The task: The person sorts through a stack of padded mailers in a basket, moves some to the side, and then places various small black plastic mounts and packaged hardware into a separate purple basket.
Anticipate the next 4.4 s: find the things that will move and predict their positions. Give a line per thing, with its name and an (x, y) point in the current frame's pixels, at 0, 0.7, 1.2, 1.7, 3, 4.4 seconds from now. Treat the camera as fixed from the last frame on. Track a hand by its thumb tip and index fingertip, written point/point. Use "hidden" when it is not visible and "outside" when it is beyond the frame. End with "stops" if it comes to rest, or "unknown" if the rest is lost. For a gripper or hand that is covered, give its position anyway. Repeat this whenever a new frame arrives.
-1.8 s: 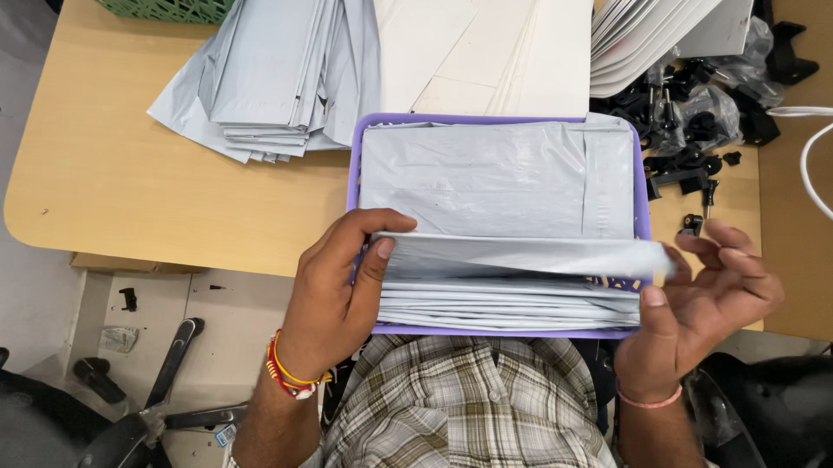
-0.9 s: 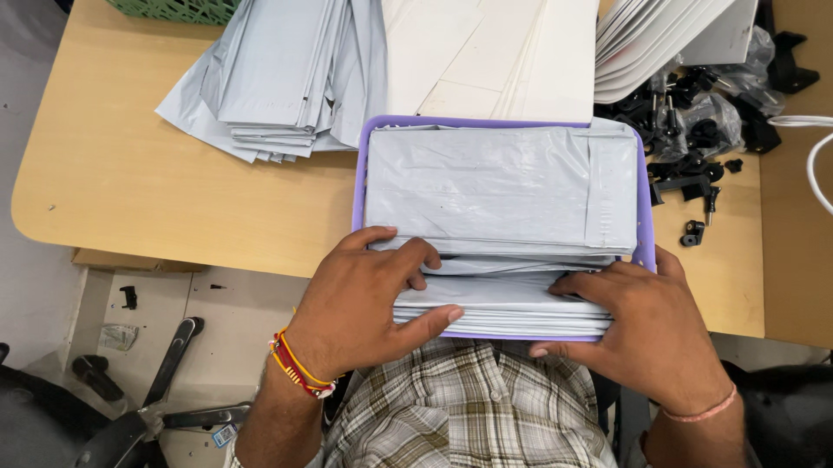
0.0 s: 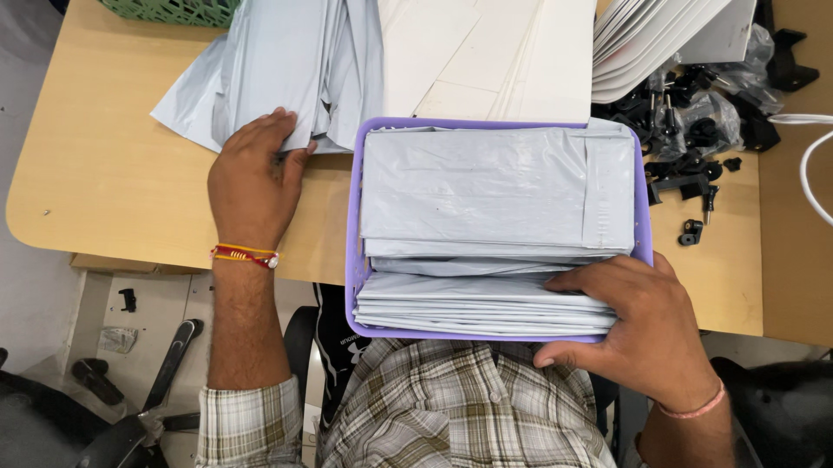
grey plastic mailer: (276, 65) (497, 249) (505, 264) (493, 282) (490, 281) hidden
grey plastic mailer: hidden (297, 52) (297, 52) (297, 52) (280, 60) (499, 283)
left hand: (299, 145)/(286, 117) (353, 226)/(366, 216) (396, 244)/(406, 237) (425, 281)/(431, 276) (303, 152)/(296, 127) (408, 281)/(427, 281)
right hand: (534, 364)/(559, 290) (576, 330)/(651, 239) (608, 272)/(619, 254) (596, 288)/(571, 274) (598, 301)/(566, 292) (605, 291)/(578, 286)

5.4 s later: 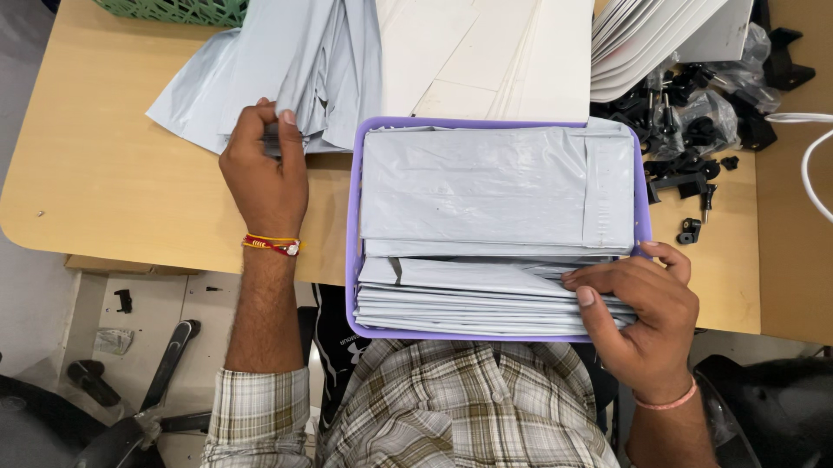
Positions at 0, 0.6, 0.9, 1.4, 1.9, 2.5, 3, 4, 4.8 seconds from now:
grey plastic mailer: (276, 62) (392, 128) (497, 238) (503, 269) (494, 284) (483, 271) (483, 271) (483, 271) hidden
grey plastic mailer: hidden (270, 61) (270, 61) (270, 61) (270, 61) (270, 61) (254, 72) (520, 245) (490, 273)
left hand: (287, 114)/(282, 124) (215, 214)/(233, 206) (302, 221)/(315, 219) (388, 253)/(417, 260) (421, 271)/(409, 283) (311, 147)/(293, 89) (241, 143)/(235, 126) (381, 224)/(388, 218) (377, 261)/(392, 259)
right hand: (582, 284)/(574, 292) (583, 287)/(650, 232) (584, 280)/(699, 258) (596, 276)/(599, 270) (547, 317)/(557, 292) (557, 298)/(565, 273) (559, 296)/(566, 274) (608, 276)/(682, 240) (587, 270)/(580, 275)

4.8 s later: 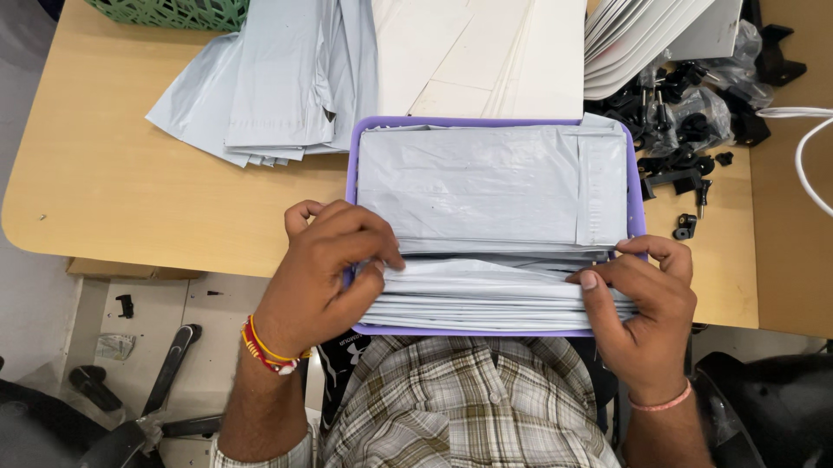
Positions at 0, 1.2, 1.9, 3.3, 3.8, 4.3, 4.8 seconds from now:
grey plastic mailer: (488, 274) (469, 260) hidden hidden hidden hidden hidden
grey plastic mailer: (279, 72) (224, 103) (496, 242) (477, 266) stops
grey plastic mailer: hidden hidden (274, 68) (274, 68) (273, 65) (251, 72) (477, 162)
left hand: (373, 264)/(389, 262) (155, 170)/(160, 145) (379, 229)/(366, 190) (382, 228)/(381, 205) (302, 170)/(294, 113) (232, 137)/(222, 122) (306, 197)/(294, 181)
right hand: (585, 270)/(578, 275) (587, 268)/(581, 275) (598, 274)/(645, 252) (583, 274)/(573, 268) (585, 273)/(576, 266) (582, 269)/(575, 264) (588, 271)/(606, 251)

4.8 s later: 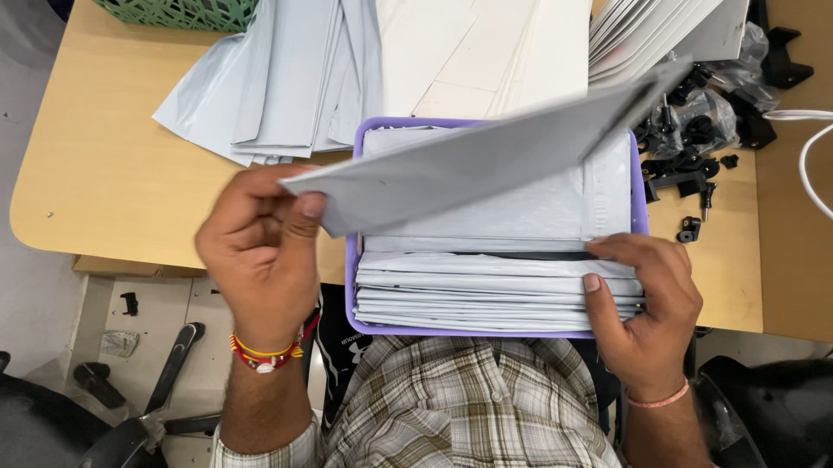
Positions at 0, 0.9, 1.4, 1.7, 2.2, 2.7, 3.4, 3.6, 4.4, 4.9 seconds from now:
grey plastic mailer: (482, 162) (500, 266) (496, 265) (495, 268) (501, 272) (488, 268) (488, 268) (488, 268) hidden hidden
grey plastic mailer: (280, 72) (280, 72) (280, 72) (280, 72) (280, 72) (280, 72) (258, 88) (294, 106) (505, 252) (498, 263)
left hand: (314, 195)/(302, 180) (392, 268)/(415, 257) (375, 271)/(407, 261) (378, 275)/(416, 257) (396, 282)/(426, 276) (315, 178)/(306, 104) (225, 161)/(214, 150) (178, 195)/(165, 190) (373, 256)/(407, 239) (378, 271)/(402, 260)
right hand: (590, 273)/(608, 253) (588, 276)/(582, 261) (584, 272)/(584, 273) (586, 281)/(580, 277) (598, 280)/(578, 277) (599, 281)/(582, 274) (601, 278)/(583, 273) (603, 276)/(586, 271) (606, 281)/(604, 251) (607, 281)/(601, 274)

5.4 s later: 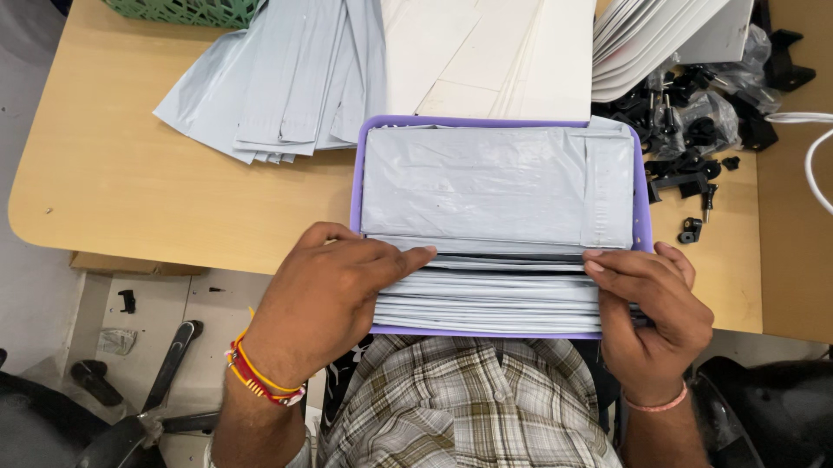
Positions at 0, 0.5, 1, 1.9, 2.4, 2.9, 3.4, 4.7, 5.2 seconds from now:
grey plastic mailer: (501, 263) (499, 264) (497, 270) (502, 265) (503, 265) (503, 262) (479, 268) (479, 268) hidden
grey plastic mailer: (280, 72) (280, 72) (280, 72) (280, 72) (280, 72) (280, 72) (280, 72) (484, 194) (501, 242)
left hand: (363, 277)/(427, 251) (361, 284)/(418, 253) (421, 283)/(424, 267) (414, 279)/(425, 260) (414, 278)/(425, 255) (409, 271)/(420, 256) (301, 167)/(277, 105) (275, 226)/(246, 223) (390, 257)/(407, 245)
right hand: (606, 277)/(592, 274) (598, 289)/(580, 270) (600, 289)/(578, 271) (595, 284)/(583, 274) (594, 281)/(586, 271) (594, 278)/(590, 269) (593, 283)/(586, 270) (597, 280)/(710, 235) (613, 270)/(603, 252)

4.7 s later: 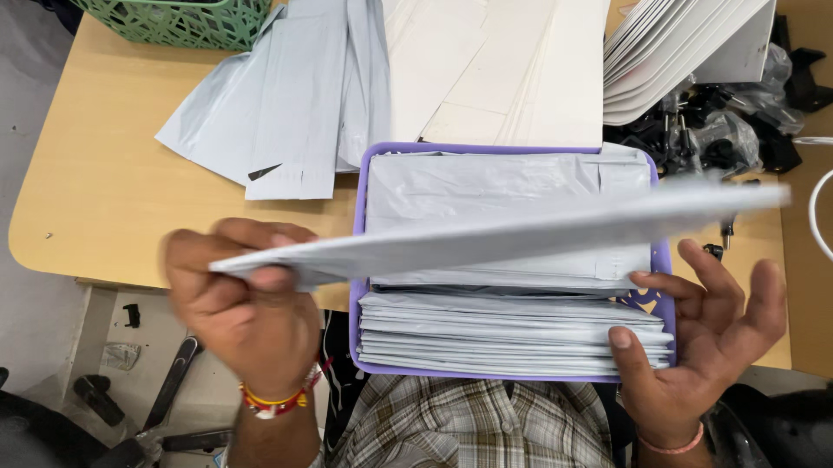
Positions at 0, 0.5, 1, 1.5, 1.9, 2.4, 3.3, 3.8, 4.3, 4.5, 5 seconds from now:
grey plastic mailer: (501, 237) (517, 281) (528, 290) (521, 287) (519, 292) (504, 287) (505, 283) (514, 305) hidden hidden hidden
grey plastic mailer: (297, 104) (297, 104) (297, 104) (297, 104) (297, 104) (297, 104) (346, 119) (534, 277) (524, 297) (522, 307) (502, 298)
left hand: (275, 268)/(246, 260) (397, 291)/(416, 279) (392, 305)/(435, 288) (377, 308)/(431, 290) (369, 306)/(425, 287) (365, 248)/(383, 221) (154, 231)/(175, 214) (395, 266)/(416, 256) (390, 301)/(410, 307) (394, 293)/(412, 306) (358, 207)/(365, 187)
right hand: (619, 319)/(746, 276) (636, 307)/(626, 288) (635, 309)/(628, 297) (636, 312)/(622, 302) (630, 315)/(620, 309) (635, 316)/(627, 298) (631, 305)/(649, 278) (655, 303)/(695, 269) (644, 308)/(626, 281) (623, 318)/(625, 298) (616, 309)/(613, 299)

